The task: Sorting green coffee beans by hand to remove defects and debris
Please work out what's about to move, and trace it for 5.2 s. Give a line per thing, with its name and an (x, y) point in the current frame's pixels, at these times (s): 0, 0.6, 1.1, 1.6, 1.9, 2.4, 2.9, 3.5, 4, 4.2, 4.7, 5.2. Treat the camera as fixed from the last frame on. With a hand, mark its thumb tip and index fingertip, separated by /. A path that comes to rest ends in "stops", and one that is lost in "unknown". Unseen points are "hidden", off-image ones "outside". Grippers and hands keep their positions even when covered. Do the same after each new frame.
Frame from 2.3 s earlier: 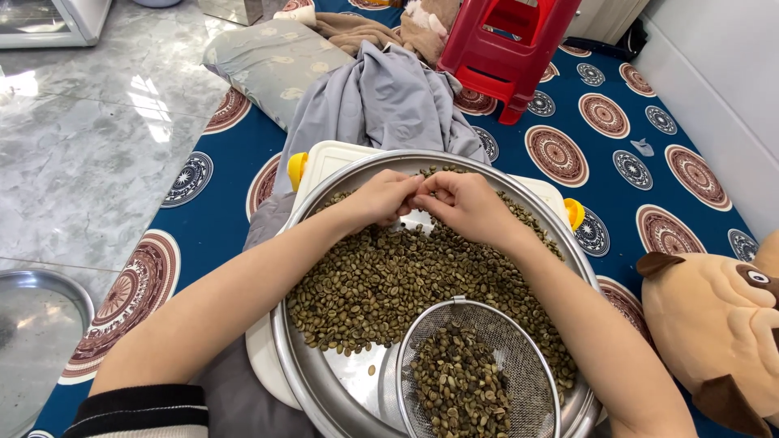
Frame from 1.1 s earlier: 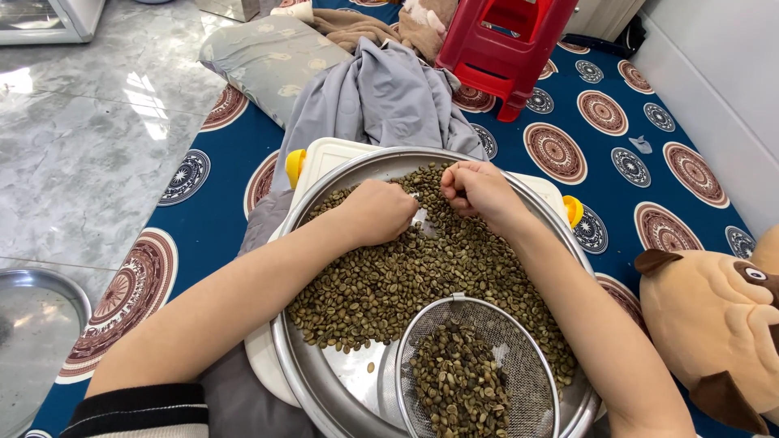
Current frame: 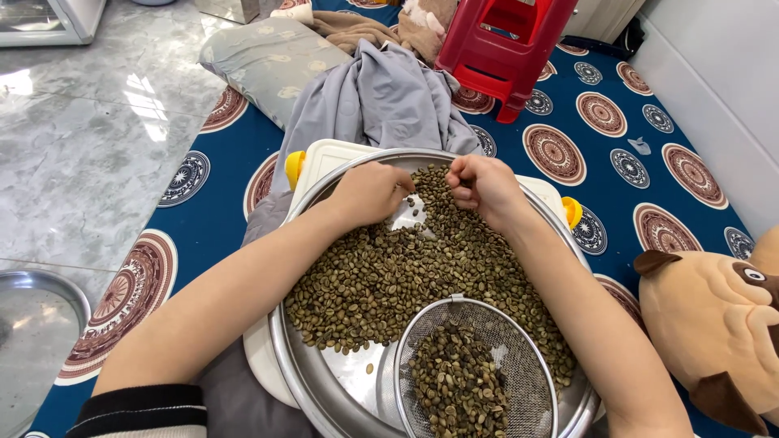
left hand: (397, 189)/(408, 192) (407, 171)/(402, 175) (391, 174)/(402, 177) (390, 184)/(396, 194) (390, 189)/(401, 194) (398, 195)/(403, 194) (396, 189)/(394, 189) (406, 199)/(410, 199) (396, 197)/(393, 197) (396, 194)/(394, 189) (395, 193)/(392, 195) (407, 170)/(395, 174)
right hand: (460, 171)/(453, 168) (445, 181)/(427, 166) (420, 189)/(408, 184) (428, 193)/(417, 187) (424, 197)/(418, 193) (418, 214)/(420, 209) (420, 207)/(419, 202) (435, 186)/(424, 180) (435, 192)/(419, 187) (434, 191)/(420, 186) (422, 196)/(418, 195) (421, 188)/(421, 188)

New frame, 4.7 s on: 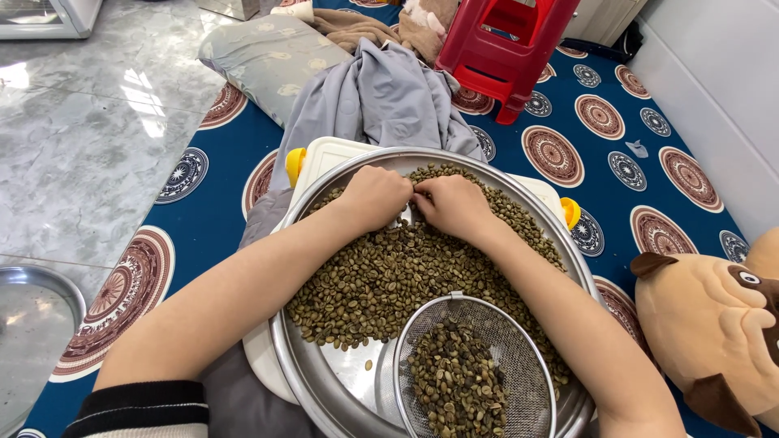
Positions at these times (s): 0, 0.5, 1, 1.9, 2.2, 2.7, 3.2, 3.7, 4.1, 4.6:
left hand: (396, 193)/(392, 195) (408, 169)/(396, 173) (401, 187)/(410, 190) (403, 189)/(398, 190) (409, 169)/(407, 174) (390, 153)/(385, 163) (403, 203)/(404, 201) (409, 206)/(404, 203) (402, 167)/(404, 180) (401, 176)/(407, 181)
right hand: (422, 196)/(418, 195) (422, 188)/(421, 188) (437, 174)/(425, 183) (426, 195)/(422, 196) (460, 165)/(450, 164) (420, 191)/(409, 183) (440, 162)/(435, 162) (456, 174)/(441, 175) (433, 197)/(422, 195) (424, 198)/(413, 192)

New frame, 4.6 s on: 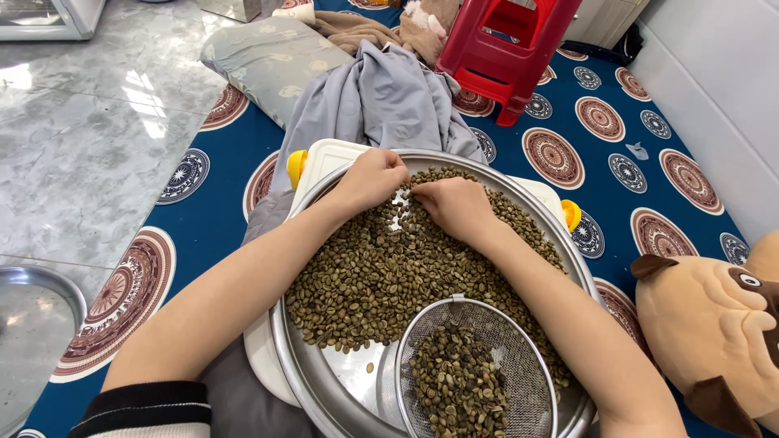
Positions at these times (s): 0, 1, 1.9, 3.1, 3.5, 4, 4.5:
left hand: (402, 175)/(408, 180) (410, 175)/(404, 184) (404, 166)/(413, 173) (392, 185)/(390, 189) (400, 187)/(398, 183) (393, 163)/(396, 166) (404, 172)/(408, 187)
right hand: (425, 198)/(415, 191) (424, 184)/(418, 184) (447, 170)/(440, 174) (428, 199)/(424, 198) (427, 185)/(422, 187) (447, 173)/(438, 176) (434, 195)/(429, 195)

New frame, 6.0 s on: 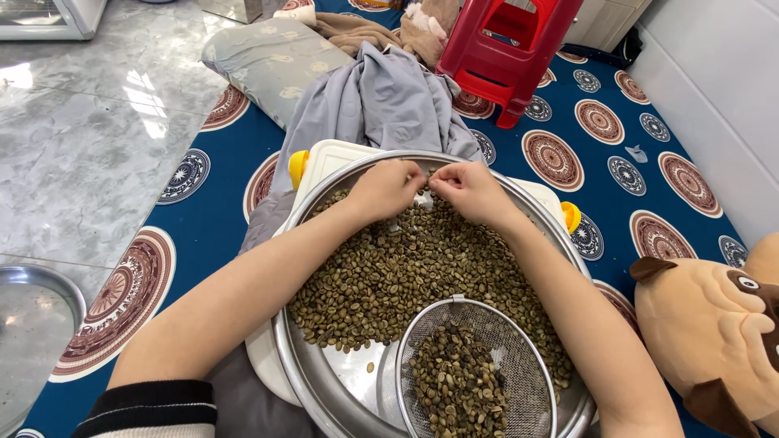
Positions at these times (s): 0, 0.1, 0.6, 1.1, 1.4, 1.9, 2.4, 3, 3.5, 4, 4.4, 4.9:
small handful of dark coffee beans: hidden hidden hidden hidden hidden (461, 175) hidden hidden hidden hidden hidden (478, 175)
left hand: (419, 179)/(418, 182) (421, 161)/(423, 187) (412, 151)/(406, 182) (402, 189)/(396, 190) (403, 189)/(400, 191) (396, 153)/(399, 158) (401, 187)/(400, 189) (409, 185)/(402, 187) (393, 163)/(397, 168) (405, 176)/(417, 178) (405, 173)/(413, 178) (405, 189)/(411, 187)
right hand: (436, 189)/(430, 190) (428, 185)/(421, 183) (432, 185)/(423, 177) (424, 195)/(418, 189) (425, 198)/(430, 197) (459, 154)/(447, 157) (428, 184)/(425, 180) (443, 196)/(430, 194) (439, 191)/(435, 187) (442, 196)/(439, 193) (432, 189)/(433, 189) (472, 160)/(467, 158)

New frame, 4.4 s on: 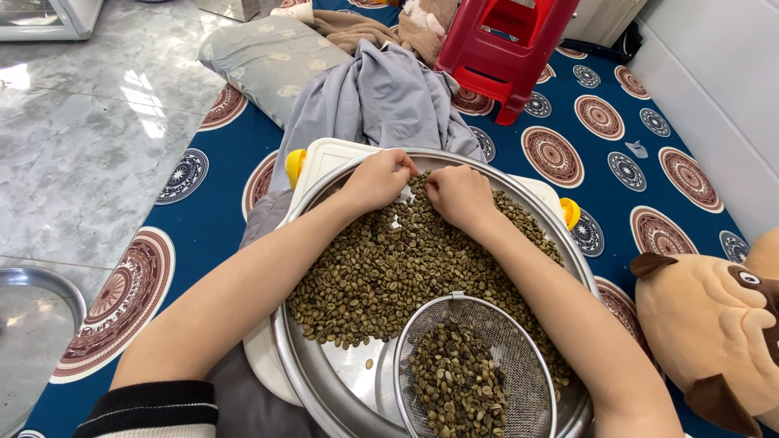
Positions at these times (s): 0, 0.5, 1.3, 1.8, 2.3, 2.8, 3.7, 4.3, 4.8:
left hand: (404, 172)/(413, 176) (404, 188)/(410, 185) (397, 188)/(394, 188) (402, 149)/(397, 165) (408, 161)/(411, 184) (409, 187)/(405, 188) (411, 206)/(402, 203) (400, 175)/(401, 181) (429, 160)/(420, 190)
right hand: (432, 188)/(433, 188) (471, 159)/(467, 156) (437, 194)/(427, 189) (431, 208)/(422, 202) (442, 194)/(434, 191) (420, 205)/(416, 200) (440, 201)/(437, 199) (430, 204)/(436, 201) (472, 172)/(462, 168)

